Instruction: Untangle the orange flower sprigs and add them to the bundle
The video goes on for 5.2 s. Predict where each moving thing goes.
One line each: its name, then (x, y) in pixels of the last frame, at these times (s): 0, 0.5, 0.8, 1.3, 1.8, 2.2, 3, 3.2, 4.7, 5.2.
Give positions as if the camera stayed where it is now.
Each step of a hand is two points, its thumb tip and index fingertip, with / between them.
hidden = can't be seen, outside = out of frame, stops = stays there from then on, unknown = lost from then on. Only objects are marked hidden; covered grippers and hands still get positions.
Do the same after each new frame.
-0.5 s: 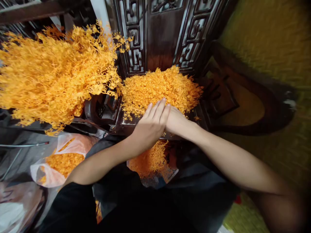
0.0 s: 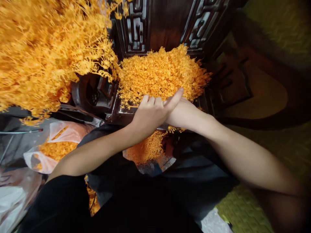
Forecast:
orange flower sprig: (173, 129) (161, 101) (153, 107) (151, 104) (163, 95) (166, 91) (176, 83) (167, 73) (165, 83) (171, 82)
left hand: (161, 107)/(180, 90) (165, 101)/(164, 86) (156, 102)/(152, 110) (140, 95)/(142, 108) (149, 98)/(145, 107) (155, 95)/(149, 107) (168, 82)/(163, 95) (164, 66)/(158, 81) (165, 75)/(163, 85) (173, 80)/(167, 90)
right hand: (156, 115)/(157, 112) (164, 94)/(157, 86) (153, 96)/(143, 89) (155, 100)/(150, 72) (179, 52)/(173, 46) (190, 44)/(189, 53) unknown

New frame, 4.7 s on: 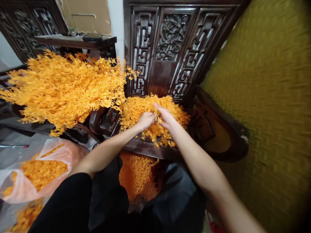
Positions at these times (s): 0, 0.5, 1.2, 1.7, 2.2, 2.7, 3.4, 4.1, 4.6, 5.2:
orange flower sprig: (157, 119) (161, 118) (156, 118) (158, 122) (157, 123) (155, 119) (155, 118) (155, 118) (156, 126) (153, 130)
left hand: (157, 114)/(155, 120) (162, 118)/(158, 124) (151, 118)/(147, 124) (152, 128)/(146, 133) (149, 129)/(143, 134) (149, 123)/(146, 127) (150, 123)/(147, 128) (149, 120)/(145, 128) (150, 128)/(144, 136) (147, 137)/(140, 142)
right hand: (157, 102)/(155, 105) (160, 97)/(160, 102) (155, 105)/(157, 96) (172, 99)/(170, 104) (166, 100)/(164, 105) (152, 103)/(156, 108) (158, 102)/(154, 106) (166, 103)/(166, 103) (175, 103)/(176, 104) (155, 116)/(156, 117)

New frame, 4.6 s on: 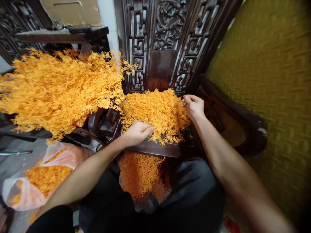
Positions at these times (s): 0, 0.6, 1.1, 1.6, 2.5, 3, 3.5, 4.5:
orange flower sprig: (160, 124) (158, 128) (153, 118) (163, 118) (164, 119) (156, 116) (145, 109) (151, 109)
left hand: (154, 127)/(148, 136) (152, 136)/(145, 142) (147, 116)/(145, 125) (158, 115)/(157, 126) (160, 118)/(156, 127) (152, 111)/(153, 118) (146, 108)/(144, 118) (146, 104)/(147, 114)
right hand: (179, 96)/(180, 97) (159, 113)/(160, 114) (155, 107)/(156, 101) (168, 92)/(169, 101) (177, 88)/(172, 92) (153, 105)/(158, 109) (178, 103)/(182, 101) (167, 113)/(167, 113)

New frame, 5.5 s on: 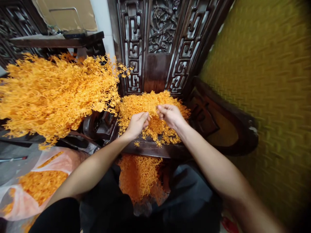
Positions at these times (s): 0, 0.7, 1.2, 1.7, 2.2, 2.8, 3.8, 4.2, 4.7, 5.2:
orange flower sprig: (153, 113) (152, 112) (151, 110) (149, 108) (152, 105) (149, 109) (153, 115) (153, 116) (146, 119) (147, 120)
left hand: (150, 113)/(148, 122) (149, 112)/(148, 121) (144, 108)/(144, 115) (148, 106)/(147, 114) (145, 102)/(146, 110) (142, 107)/(143, 114) (147, 114)/(148, 121) (149, 120)/(145, 131) (142, 123)/(140, 133) (144, 127)/(139, 135)
right hand: (157, 105)/(159, 108) (148, 104)/(154, 106) unknown

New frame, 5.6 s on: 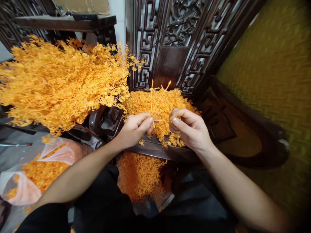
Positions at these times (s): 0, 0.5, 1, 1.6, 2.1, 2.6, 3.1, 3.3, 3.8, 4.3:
orange flower sprig: (154, 111) (137, 104) (148, 118) (156, 124) (159, 168) hidden hidden hidden hidden hidden
orange flower sprig: hidden hidden hidden hidden hidden hidden hidden hidden (40, 11) outside
left hand: (154, 119)/(152, 131) (151, 114)/(146, 114) (160, 120)/(152, 116) (166, 136)/(158, 123) (148, 173)/(151, 171) unknown
right hand: (172, 120)/(171, 121) (174, 118)/(173, 114) (165, 125)/(166, 118) (174, 111)/(177, 107) (209, 97)/(206, 96) unknown

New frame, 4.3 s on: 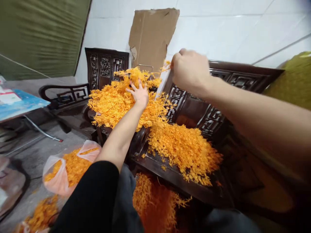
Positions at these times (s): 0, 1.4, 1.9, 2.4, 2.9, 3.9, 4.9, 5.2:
orange flower sprig: (148, 75) hidden hidden (244, 148) (197, 159) (190, 161) (196, 159) (204, 178)

